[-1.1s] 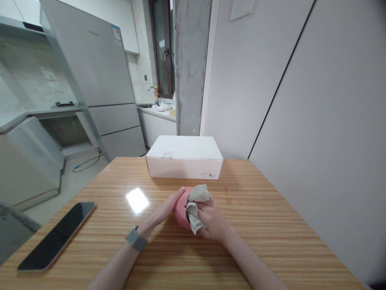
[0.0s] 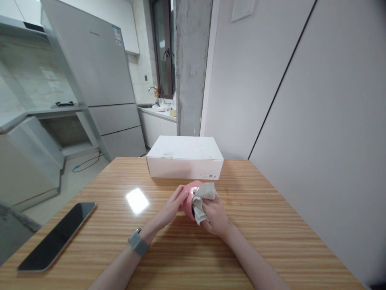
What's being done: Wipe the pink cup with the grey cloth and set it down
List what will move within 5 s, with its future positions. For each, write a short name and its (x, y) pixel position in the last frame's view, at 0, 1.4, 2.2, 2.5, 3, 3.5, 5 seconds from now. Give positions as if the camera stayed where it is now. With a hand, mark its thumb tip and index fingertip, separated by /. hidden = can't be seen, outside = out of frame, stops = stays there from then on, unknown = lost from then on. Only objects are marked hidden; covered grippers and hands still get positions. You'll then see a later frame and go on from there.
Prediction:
pink cup: (189, 199) (181, 211) (184, 204) (182, 209) (193, 196) (184, 209) hidden
grey cloth: (202, 200) (196, 212) (198, 208) (196, 207) (207, 198) (199, 208) (212, 187)
left hand: (187, 192)/(190, 189) (184, 188)/(194, 197) (184, 187)/(195, 193) (187, 188)/(193, 192) (190, 194)/(197, 186) (186, 190)/(191, 191) unknown
right hand: (198, 215)/(193, 209) (189, 231)/(184, 220) (192, 225)/(188, 215) (192, 225)/(188, 219) (202, 211)/(196, 205) (194, 225)/(188, 215) (215, 189)/(208, 183)

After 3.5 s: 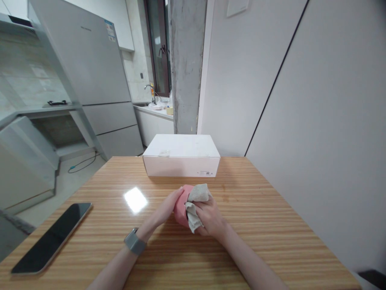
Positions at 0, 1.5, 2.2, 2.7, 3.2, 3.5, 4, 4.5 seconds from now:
pink cup: (182, 206) hidden (191, 211) (186, 199) (196, 198) (194, 201) (192, 191) (191, 199)
grey cloth: (195, 205) (209, 184) (200, 185) (202, 189) (205, 181) (202, 183) (207, 182) (201, 180)
right hand: (191, 221)/(185, 213) (212, 186)/(205, 181) (199, 183)/(192, 186) (201, 183)/(194, 181) (208, 179)/(202, 178) (206, 179)/(200, 178) (208, 182)/(202, 176) (205, 181)/(200, 180)

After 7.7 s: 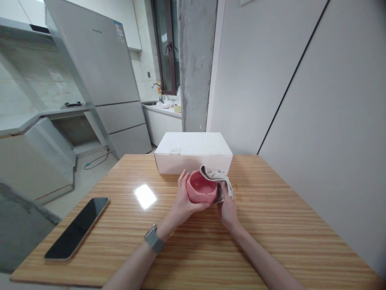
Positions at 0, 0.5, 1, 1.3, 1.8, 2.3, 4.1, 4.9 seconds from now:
left hand: (208, 206)/(192, 173) (203, 196)/(195, 176) (199, 187)/(191, 176) (193, 182)/(190, 177) (207, 196)/(202, 180) (200, 187)/(189, 177) (207, 194)/(190, 175) (201, 190)/(189, 174)

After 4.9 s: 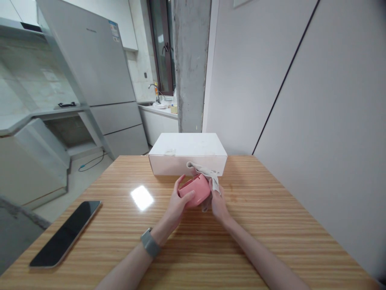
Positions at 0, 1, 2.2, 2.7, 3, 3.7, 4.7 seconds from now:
pink cup: (195, 190) (194, 187) (197, 185) (190, 189) (200, 189) (192, 188) (182, 196)
grey cloth: (207, 176) (210, 187) (211, 183) (213, 182) (214, 181) (202, 181) (196, 194)
left hand: (194, 191)/(184, 175) (188, 183)/(189, 174) (187, 181)/(193, 177) (190, 183)/(185, 177) (191, 186)/(189, 179) (190, 186)/(192, 181) (173, 179)/(200, 189)

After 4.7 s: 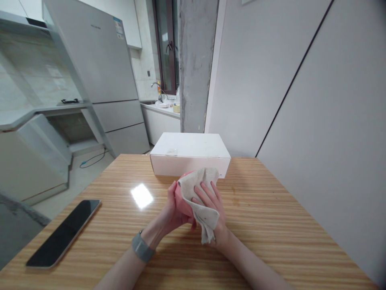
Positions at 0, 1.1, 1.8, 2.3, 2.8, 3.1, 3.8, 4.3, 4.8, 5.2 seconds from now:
pink cup: (184, 199) (197, 196) (193, 188) (195, 191) (240, 194) (255, 193) (251, 193) stops
grey cloth: (199, 199) (210, 189) (213, 190) (263, 225) (277, 246) (283, 245) (287, 247) stops
left hand: (175, 181)/(202, 192) (203, 207)/(188, 175) (198, 204)/(181, 169) (200, 204)/(186, 174) (252, 214)/(235, 175) (269, 208)/(249, 176) (235, 221)/(238, 206) (189, 239)/(187, 251) stops
right hand: (194, 224)/(190, 201) (211, 183)/(196, 183) (217, 180)/(206, 179) (271, 202)/(252, 199) (279, 224)/(277, 200) (282, 223)/(274, 199) (253, 227)/(247, 219) (212, 247)/(214, 260) stops

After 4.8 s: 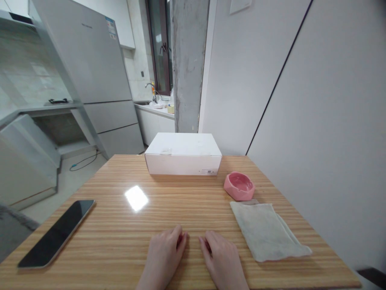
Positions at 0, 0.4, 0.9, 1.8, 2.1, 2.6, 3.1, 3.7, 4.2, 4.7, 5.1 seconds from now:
pink cup: (239, 186) (239, 186) (239, 186) (239, 186) (239, 186) (240, 186) (158, 178) (149, 180) stops
grey cloth: (267, 231) (267, 231) (267, 231) (267, 231) (267, 231) (267, 231) (267, 231) (267, 231) (250, 238) (148, 241) (124, 236)
left hand: (183, 233)/(181, 243) (182, 233)/(181, 242) (183, 232)/(181, 243) (182, 233)/(182, 240) (228, 202)/(224, 185) (253, 194)/(232, 170) (165, 181)/(149, 167) (157, 182)/(140, 169) (211, 228)/(210, 211) (135, 232)/(136, 221) (105, 233)/(108, 221)
right hand: (204, 237)/(205, 248) (203, 237)/(205, 249) (202, 237)/(205, 249) (204, 237)/(205, 249) (206, 237)/(206, 248) (206, 238)/(206, 245) (205, 238)/(205, 249) (239, 250)/(244, 244) (237, 262)/(232, 250) (225, 269)/(218, 257) (231, 257)/(227, 245)

